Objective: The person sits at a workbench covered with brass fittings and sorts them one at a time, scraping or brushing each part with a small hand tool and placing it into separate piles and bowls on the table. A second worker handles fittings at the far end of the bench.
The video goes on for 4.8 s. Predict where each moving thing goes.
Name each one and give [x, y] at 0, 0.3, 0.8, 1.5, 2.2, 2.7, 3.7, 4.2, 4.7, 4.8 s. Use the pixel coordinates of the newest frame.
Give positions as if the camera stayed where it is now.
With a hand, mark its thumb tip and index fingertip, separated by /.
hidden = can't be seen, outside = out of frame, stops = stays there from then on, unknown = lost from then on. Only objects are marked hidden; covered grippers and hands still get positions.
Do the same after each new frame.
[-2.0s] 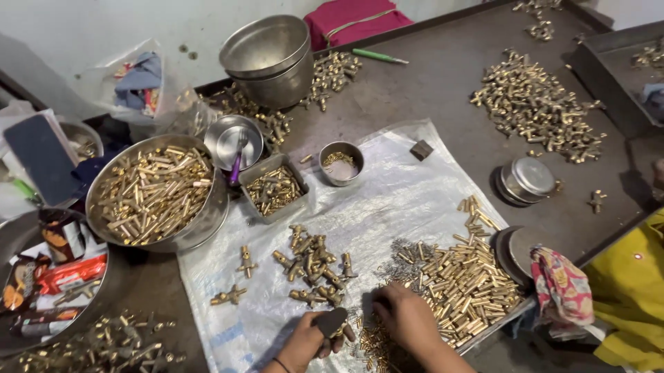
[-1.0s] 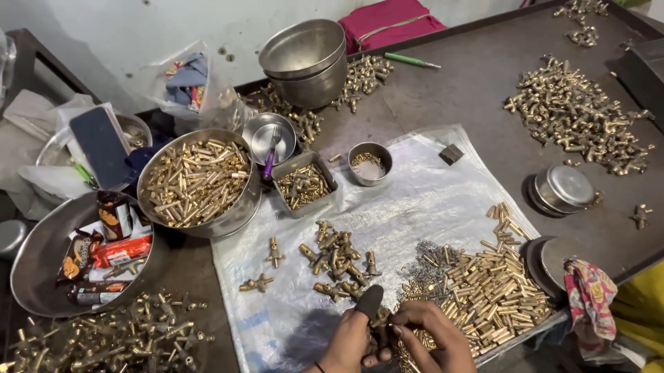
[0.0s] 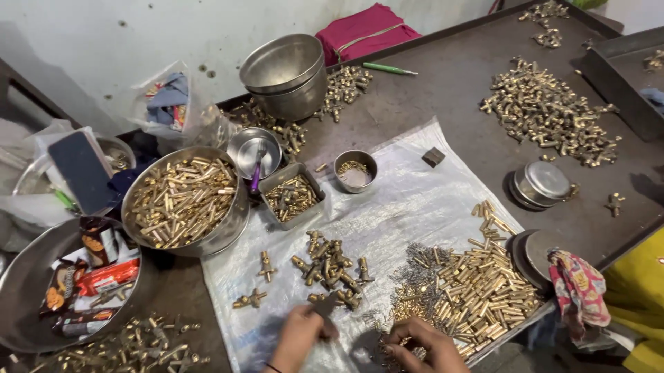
brass cross-shaped valve fitting: [324, 301] [324, 301] [324, 301] [324, 301] [324, 301] [324, 301] [324, 301] [324, 301] [312, 323] [337, 350]
left hand: [324, 315]/[332, 315] [257, 278]/[259, 261] [267, 287]/[261, 257] [302, 280]/[301, 253] [311, 283]/[303, 255] [315, 290]/[309, 261] [295, 314]/[301, 283] [298, 306]/[306, 277] [327, 323]/[328, 314] [343, 340]/[347, 331]
right hand: [390, 350]/[393, 344] [386, 366]/[389, 361] [410, 367]/[407, 363] [401, 345]/[405, 317] [402, 343]/[399, 323] [406, 366]/[403, 326] [410, 368]/[405, 326] [408, 359]/[411, 321] [402, 274]/[404, 261] [398, 276]/[395, 264]

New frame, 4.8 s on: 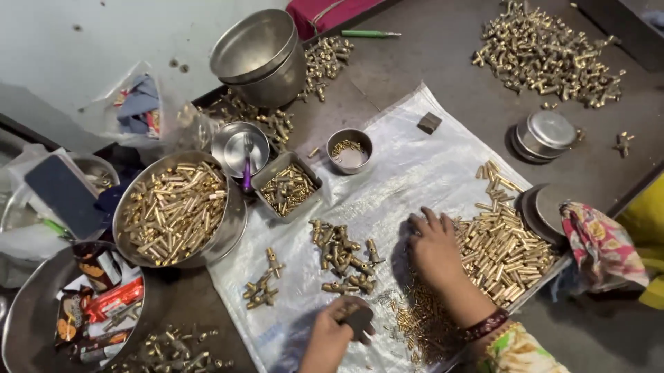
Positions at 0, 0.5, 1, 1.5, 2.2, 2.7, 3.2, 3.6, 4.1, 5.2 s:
brass cross-shaped valve fitting: [359, 326] [371, 340] [374, 328] [374, 325] [389, 328] [383, 328] [394, 336] [398, 341] [369, 320] [369, 323]
left hand: [364, 317]/[367, 307] [380, 335]/[385, 335] [382, 334]/[392, 318] [389, 331]/[388, 324] [388, 350]/[398, 325] [391, 340]/[387, 319] [396, 358]/[405, 343] [401, 349]/[408, 350] [365, 310]/[377, 319] [359, 299]/[379, 329]
right hand: [411, 248]/[406, 236] [423, 281]/[422, 269] [415, 311]/[407, 298] [407, 324]/[403, 309] [419, 300]/[417, 289] [419, 290]/[417, 278] [408, 326]/[406, 320] [404, 339]/[405, 329] [412, 249]/[407, 237] [392, 307]/[390, 295]

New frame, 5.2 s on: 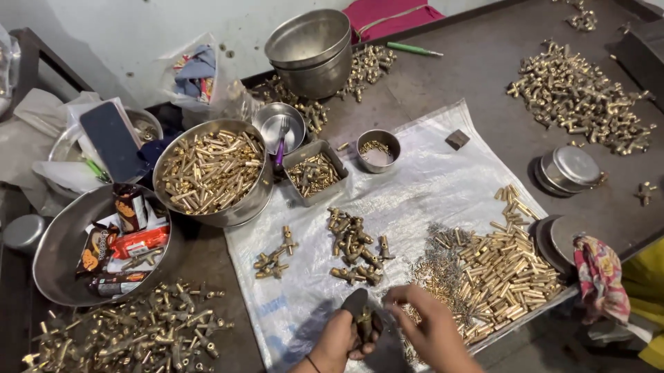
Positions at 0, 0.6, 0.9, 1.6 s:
brass cross-shaped valve fitting: [365, 321] [373, 326] [374, 338] [346, 290]
left hand: [359, 295]/[374, 327] [367, 301]/[381, 320] [372, 311]/[381, 324] [338, 299]/[349, 268]
right hand: [392, 306]/[391, 295] [385, 327]/[387, 318] [387, 334]/[392, 328] [395, 329]/[396, 323]

